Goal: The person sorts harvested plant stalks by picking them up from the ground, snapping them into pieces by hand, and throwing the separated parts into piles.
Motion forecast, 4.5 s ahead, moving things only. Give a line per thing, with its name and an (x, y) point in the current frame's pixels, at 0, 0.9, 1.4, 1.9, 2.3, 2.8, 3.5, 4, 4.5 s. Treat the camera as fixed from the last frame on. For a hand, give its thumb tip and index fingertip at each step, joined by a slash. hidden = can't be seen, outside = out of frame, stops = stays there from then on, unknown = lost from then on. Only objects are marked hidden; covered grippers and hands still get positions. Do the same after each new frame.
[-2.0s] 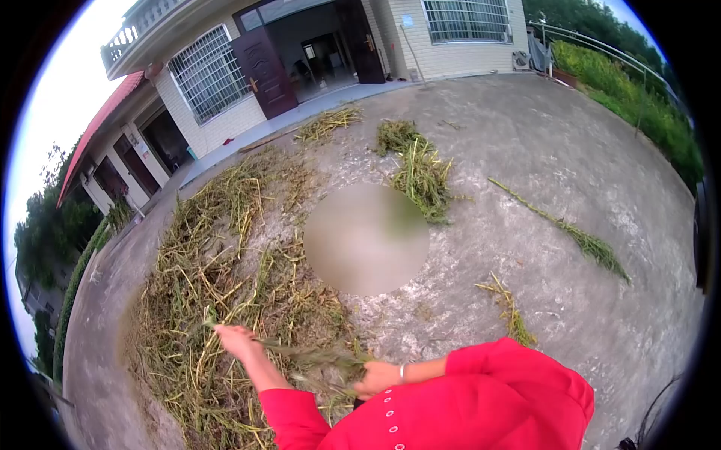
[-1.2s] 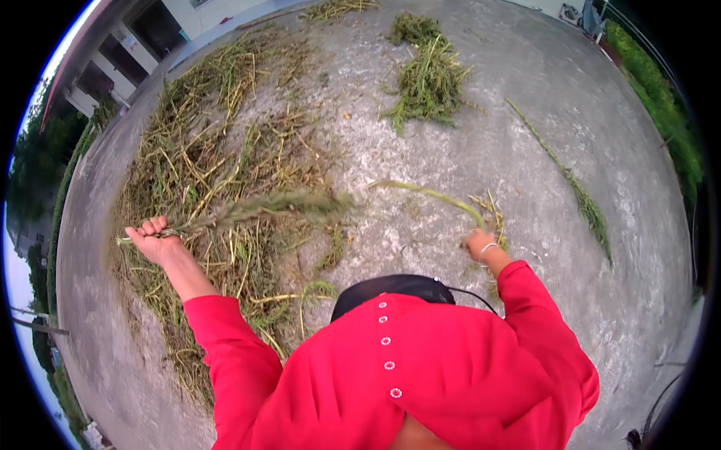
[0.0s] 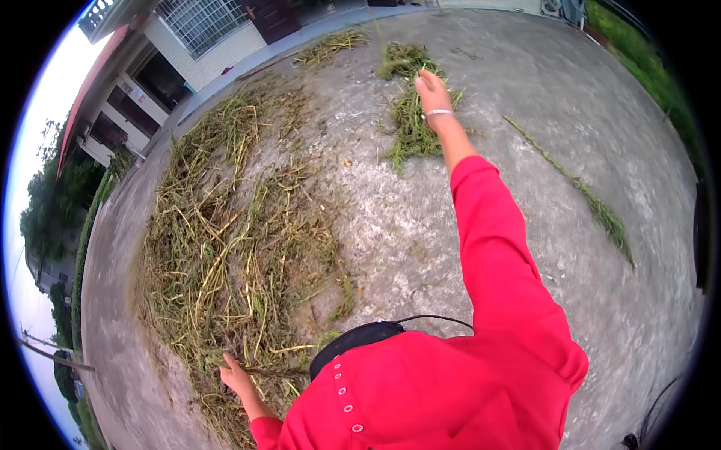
green pod-covered stalk: (274, 371) (361, 285) (462, 269) (483, 278) (455, 260) hidden hidden hidden hidden
stalk with dry brown leaves and green tip: hidden hidden hidden hidden (325, 224) (325, 224) (325, 224) (327, 214) (306, 198)
left hand: (226, 354)/(236, 365) (284, 270)/(299, 271) (327, 337)/(327, 340) (323, 394)/(323, 396) (319, 421)/(321, 424) (287, 367)/(290, 371) (339, 338)/(345, 343) (379, 345)/(387, 348) (306, 296)/(309, 300)
right hand: (418, 78)/(419, 71) (412, 293)/(405, 275) (491, 317)/(496, 301) (486, 277)/(489, 271) (395, 299)/(397, 297) (409, 268)/(411, 266) (326, 220)/(325, 221) (331, 226)/(332, 224) (307, 197)/(311, 192)

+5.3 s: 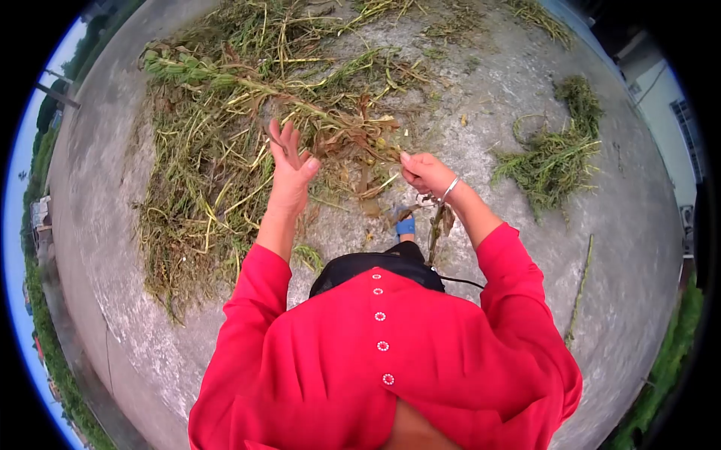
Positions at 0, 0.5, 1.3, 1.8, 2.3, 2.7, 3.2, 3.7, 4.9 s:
stalk with dry brown leaves and green tip: (349, 133) (353, 203) (487, 250) (480, 246) (515, 236) (507, 270) (527, 219) (507, 233) (521, 211)
left hand: (319, 160)/(276, 121) (362, 234)/(370, 186) (421, 255)/(424, 246) (492, 277)/(490, 269) (470, 272)/(477, 244) (523, 269)/(515, 250) (447, 247)/(442, 208) (456, 182)/(443, 168) (243, 349)/(237, 359)
right hand: (402, 154)/(419, 180) (418, 223)/(436, 248) (514, 264)/(516, 263) (513, 271)/(507, 278) (541, 276)/(542, 281) (526, 293)/(529, 298) (543, 284)/(536, 287) (542, 304)/(533, 310) (546, 293)/(539, 301)

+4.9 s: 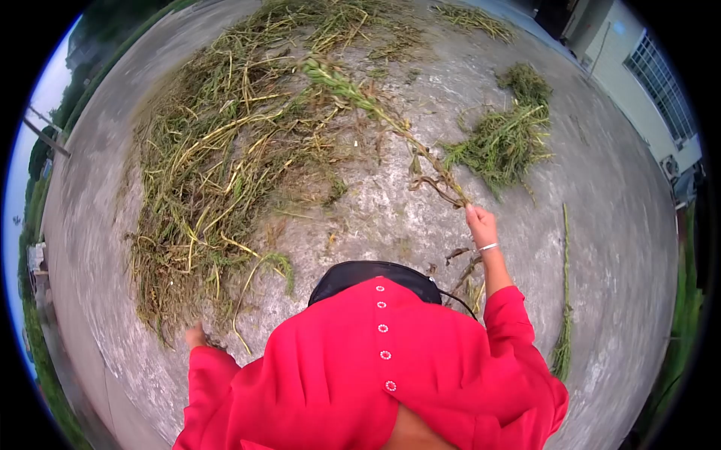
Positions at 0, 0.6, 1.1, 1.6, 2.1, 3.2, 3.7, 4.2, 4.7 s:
stalk with dry brown leaves and green tip: (408, 137) (401, 189) (405, 186) (377, 191) (361, 177) (258, 180) (271, 169) (322, 158) (400, 221)
brown stem piece with root: hidden hidden hidden hidden hidden (421, 327) (471, 154) hidden hidden
left hand: (206, 321)/(202, 334) (404, 201)/(415, 175) (388, 199)/(376, 197) (381, 191)/(370, 200) (353, 137)/(369, 138) (253, 134)/(248, 137) (262, 122)/(268, 127) (292, 111)/(297, 112) (369, 188)/(374, 151)
right hand: (467, 207)/(468, 222) (414, 199)/(424, 194) (466, 186)/(471, 176) (437, 191)/(440, 195) (441, 165)/(443, 169) (406, 370)/(413, 370) (481, 191)/(485, 199) (338, 161)/(342, 130) (394, 234)/(405, 232)

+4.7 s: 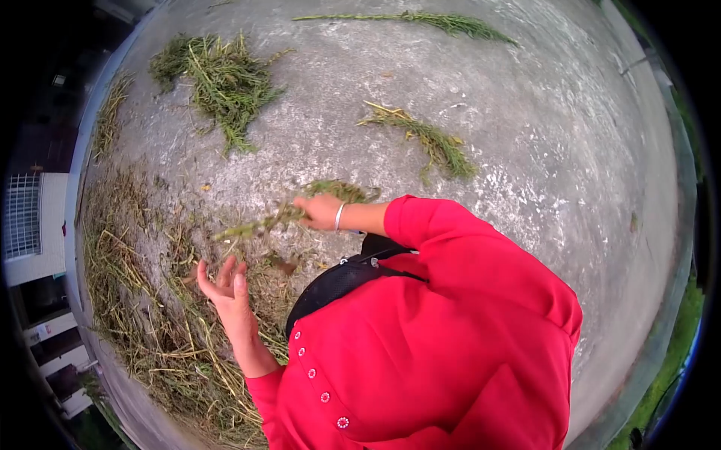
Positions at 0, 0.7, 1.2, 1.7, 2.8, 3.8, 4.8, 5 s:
stalk with dry brown leaves and green tip: (287, 214) (390, 116) hidden hidden hidden hidden hidden hidden
curved yellow-green stalk with leafy tip: hidden hidden (369, 343) (369, 343) (377, 345) (372, 431) outside (265, 440)
left hand: (237, 273)/(203, 262) (319, 351)/(319, 349) (381, 343)/(381, 341) (439, 361)/(442, 358) (460, 301)/(461, 294) outside/(342, 446) outside outside
right hand: (300, 222)/(299, 208) (395, 107)/(397, 84) (327, 199)/(324, 198) (314, 255)/(313, 249) (352, 318)/(352, 317) (312, 388)/(313, 393) (238, 397)/(234, 403) outside

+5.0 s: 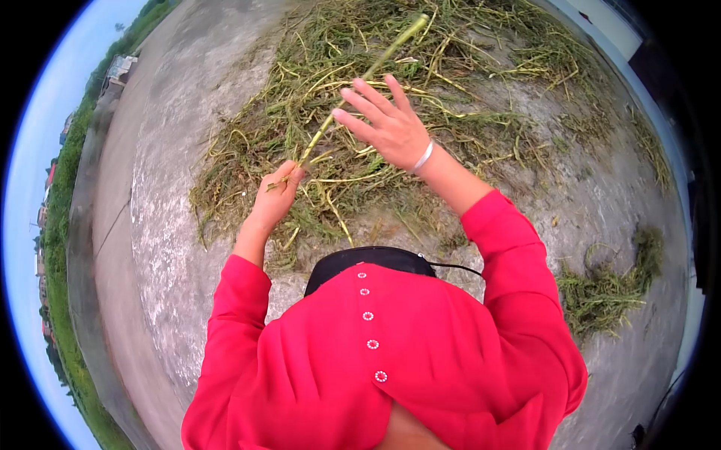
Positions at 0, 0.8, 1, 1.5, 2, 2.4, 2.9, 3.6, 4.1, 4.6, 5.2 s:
curved yellow-green stalk with leafy tip: (321, 133) (266, 165) (256, 168) (231, 190) (233, 189) (242, 203) (242, 185) (269, 216) (227, 216) (235, 232) (241, 225)
left hand: (302, 169)/(300, 174) (217, 189)/(213, 167) (242, 180)/(235, 177) (187, 208)/(170, 202) (185, 204)/(184, 212) (262, 243)/(260, 244) (213, 248)/(205, 237) (265, 220)/(252, 221) (201, 224)/(211, 233) (229, 237)/(224, 245) (227, 178)/(232, 181)
right hand: (364, 125)/(344, 111) (272, 161)/(290, 153) (256, 167)/(271, 157) (326, 185)/(346, 190) (319, 216)/(334, 224) (293, 220)/(312, 223) (302, 209)/(320, 217) (285, 221)/(301, 217) (247, 218)/(267, 219) (260, 226)/(278, 217) (449, 333)/(454, 329)

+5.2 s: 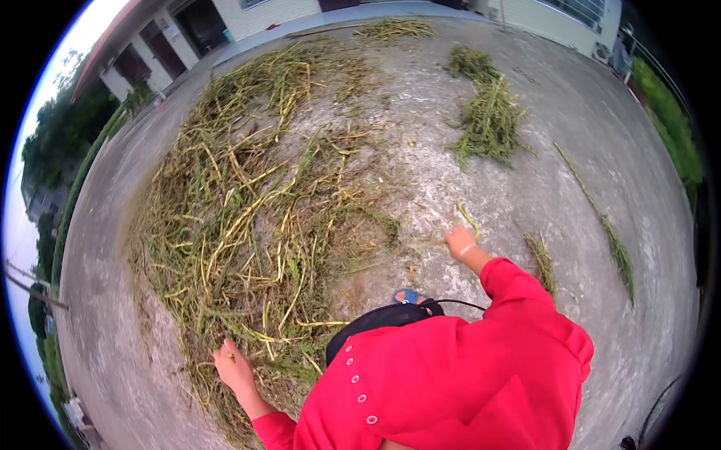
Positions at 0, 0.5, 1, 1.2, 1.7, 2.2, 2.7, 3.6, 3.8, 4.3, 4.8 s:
curved yellow-green stalk with leafy tip: (270, 363) (319, 272) (428, 153) (446, 173) (514, 211) (523, 228) hidden hidden hidden hidden hidden
long branched stalk with pods: (291, 306) (291, 306) (291, 306) (291, 306) (291, 306) (291, 306) (291, 306) (292, 291) (274, 291) (185, 295) (195, 279)
short yellow stem piece: (465, 217) (489, 270) hidden hidden hidden hidden hidden hidden hidden hidden hidden
left hand: (225, 342)/(231, 347) (275, 268)/(286, 281) (370, 158)/(380, 173) (389, 148)/(401, 164) (405, 205)/(402, 209) (331, 304)/(330, 311) (303, 319)/(303, 321) (285, 295)/(285, 302) (267, 293)/(268, 302) (186, 299)/(199, 309) (157, 275)/(173, 279)
right hand: (452, 244)/(450, 240) (493, 285)/(494, 286) (422, 154)/(413, 121) (428, 206)/(420, 184) (520, 235)/(523, 233) (492, 235)/(492, 230) (473, 282)/(482, 284) (438, 276)/(441, 280) (436, 265)/(438, 268) (402, 201)/(402, 201) (232, 277)/(232, 281)

